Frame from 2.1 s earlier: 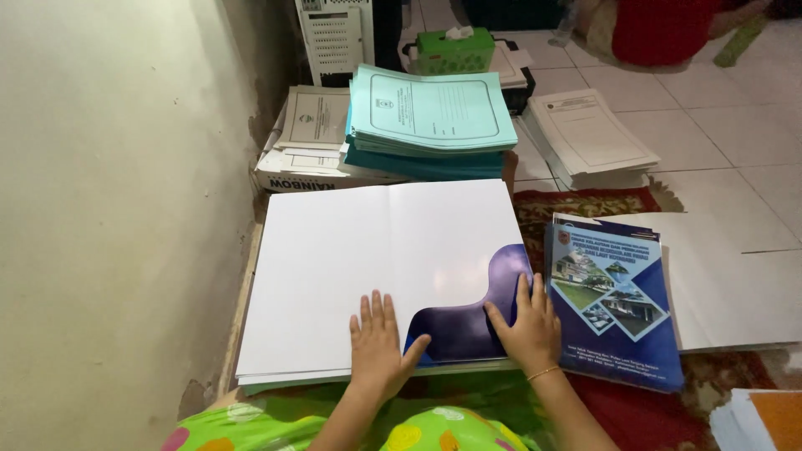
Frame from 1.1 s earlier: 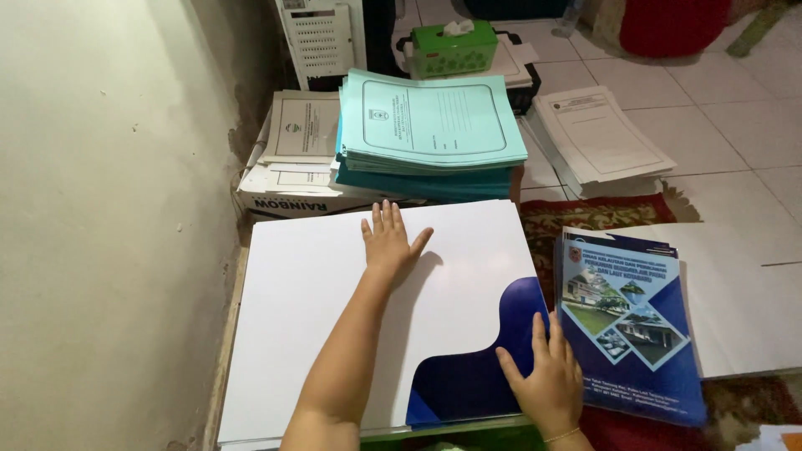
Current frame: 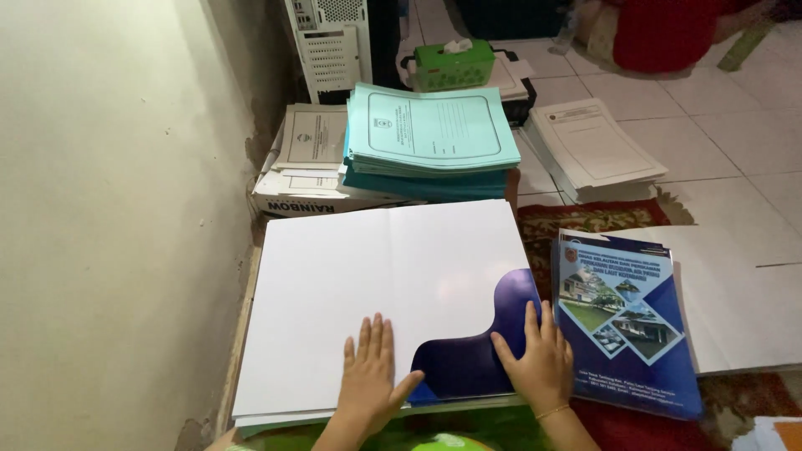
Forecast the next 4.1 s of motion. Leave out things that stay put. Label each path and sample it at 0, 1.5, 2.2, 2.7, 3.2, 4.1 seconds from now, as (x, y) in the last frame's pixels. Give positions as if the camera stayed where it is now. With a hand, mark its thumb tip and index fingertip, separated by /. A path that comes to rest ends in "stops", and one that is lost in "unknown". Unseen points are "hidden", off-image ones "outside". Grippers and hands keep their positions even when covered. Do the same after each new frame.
left hand: (421, 371)/(387, 321) (433, 252)/(397, 223) (433, 260)/(398, 227) (442, 362)/(409, 307) (438, 240)/(404, 212) (430, 228)/(395, 205)

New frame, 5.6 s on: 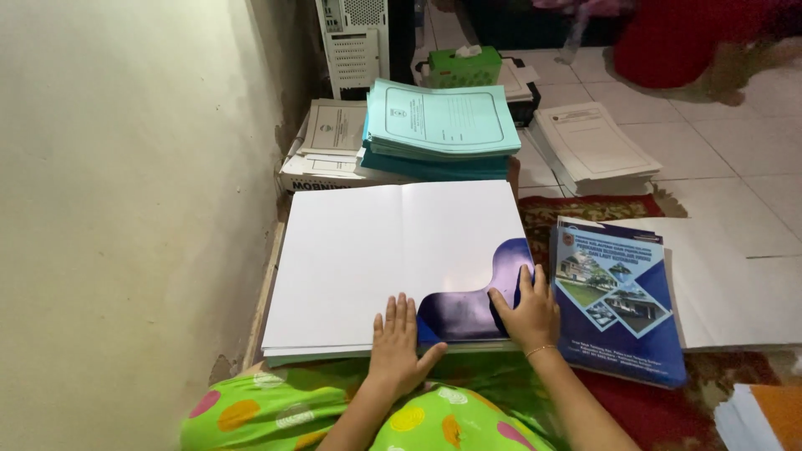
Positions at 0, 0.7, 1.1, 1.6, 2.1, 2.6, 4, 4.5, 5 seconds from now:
left hand: (445, 344)/(411, 300) (439, 235)/(408, 210) (445, 287)/(414, 247) (434, 202)/(406, 182) (439, 312)/(414, 260) (444, 235)/(415, 207) (415, 334)/(382, 298) (422, 303)/(380, 271) (442, 240)/(411, 210)

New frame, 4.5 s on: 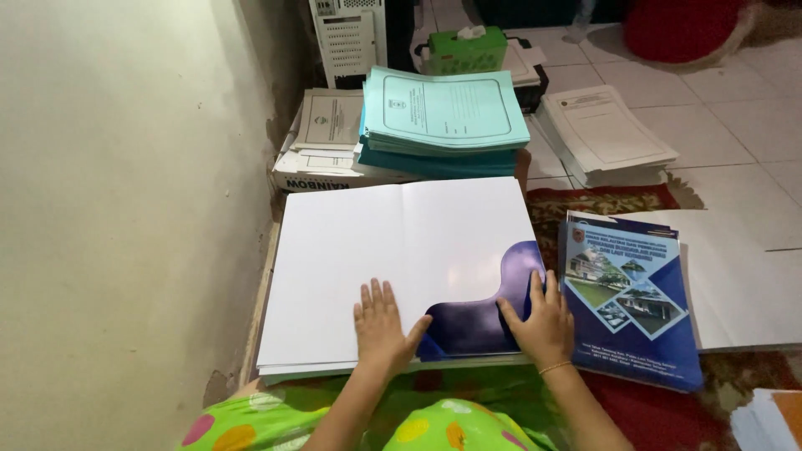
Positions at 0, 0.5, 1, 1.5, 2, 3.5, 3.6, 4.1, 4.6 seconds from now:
left hand: (428, 317)/(384, 282) (449, 247)/(415, 215) (443, 220)/(411, 194) (461, 300)/(429, 256) (452, 256)/(420, 221) (355, 338)/(318, 313) (329, 348)/(286, 319) (298, 371)/(274, 331) (309, 375)/(278, 346)
right hand: (501, 302)/(535, 272) (501, 303)/(535, 273) (501, 303)/(535, 273) (500, 302)/(536, 272) (503, 299)/(537, 271) (502, 298)/(525, 277) (508, 308)/(528, 279) (529, 353)/(549, 307) (524, 363)/(550, 309)

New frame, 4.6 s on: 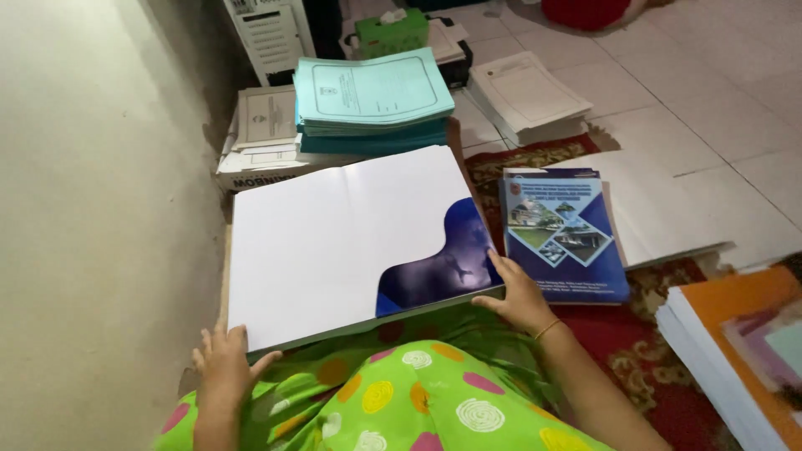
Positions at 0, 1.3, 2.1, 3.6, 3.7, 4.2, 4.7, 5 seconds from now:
blue printed folder with white inside and blue pocket: (561, 238) (568, 262) (427, 209) (365, 236) (354, 236) (350, 242) stops
left hand: (279, 353)/(243, 332) (553, 297)/(515, 293) (377, 297)/(366, 272) (343, 303)/(351, 314) (337, 310)/(351, 319) (369, 284)/(371, 281) (389, 261)/(362, 238) (390, 262)/(366, 238)
right hand: (472, 300)/(489, 250) (611, 313)/(619, 321) (523, 260)/(515, 244) (472, 273)/(488, 247) (472, 276)/(489, 246) (472, 280)/(491, 247) (476, 283)/(489, 252) (454, 253)/(474, 233)

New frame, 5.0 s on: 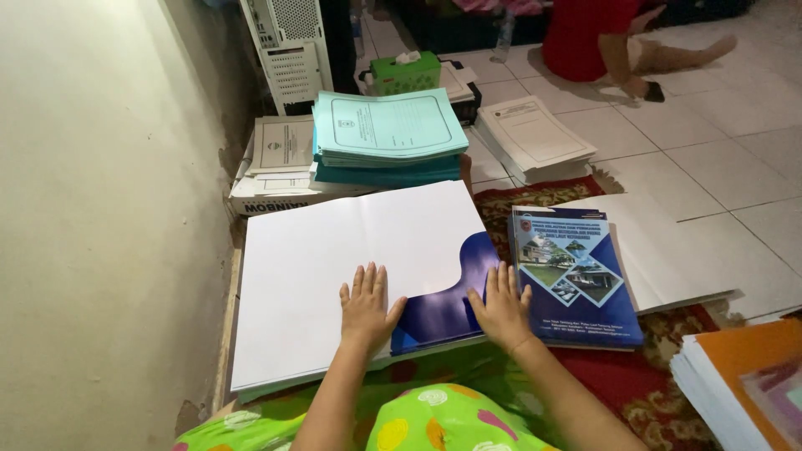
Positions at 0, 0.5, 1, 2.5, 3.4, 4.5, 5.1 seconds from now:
left hand: (408, 296)/(383, 270) (405, 295)/(379, 270) (405, 297)/(380, 271) (395, 292)/(381, 269) (399, 297)/(381, 271) (390, 292)/(379, 267) (400, 296)/(382, 270)
right hand: (471, 290)/(490, 269) (468, 304)/(494, 280) (461, 266)/(486, 245) (464, 310)/(481, 281) (461, 257)/(489, 241) (436, 327)/(464, 290) (467, 301)/(490, 277)

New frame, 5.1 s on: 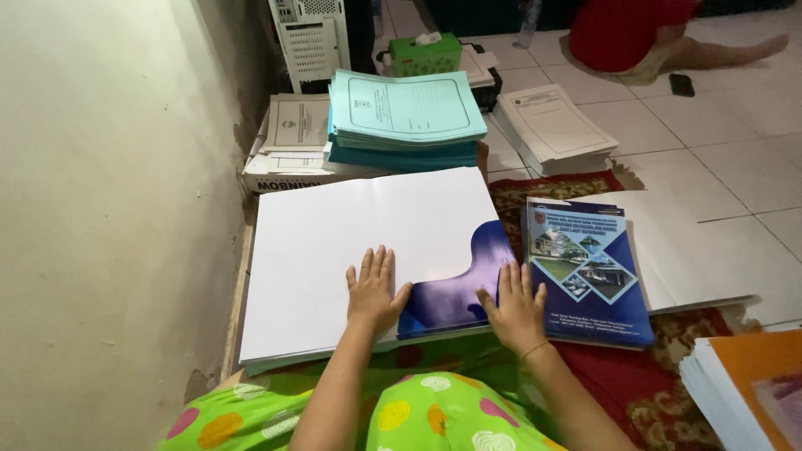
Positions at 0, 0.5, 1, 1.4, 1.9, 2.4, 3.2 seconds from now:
right hand: (477, 290)/(502, 267) (478, 277)/(505, 257) (469, 232)/(496, 218) (440, 314)/(468, 276) (450, 326)/(465, 286) (416, 345)/(415, 302) (484, 295)/(510, 274)

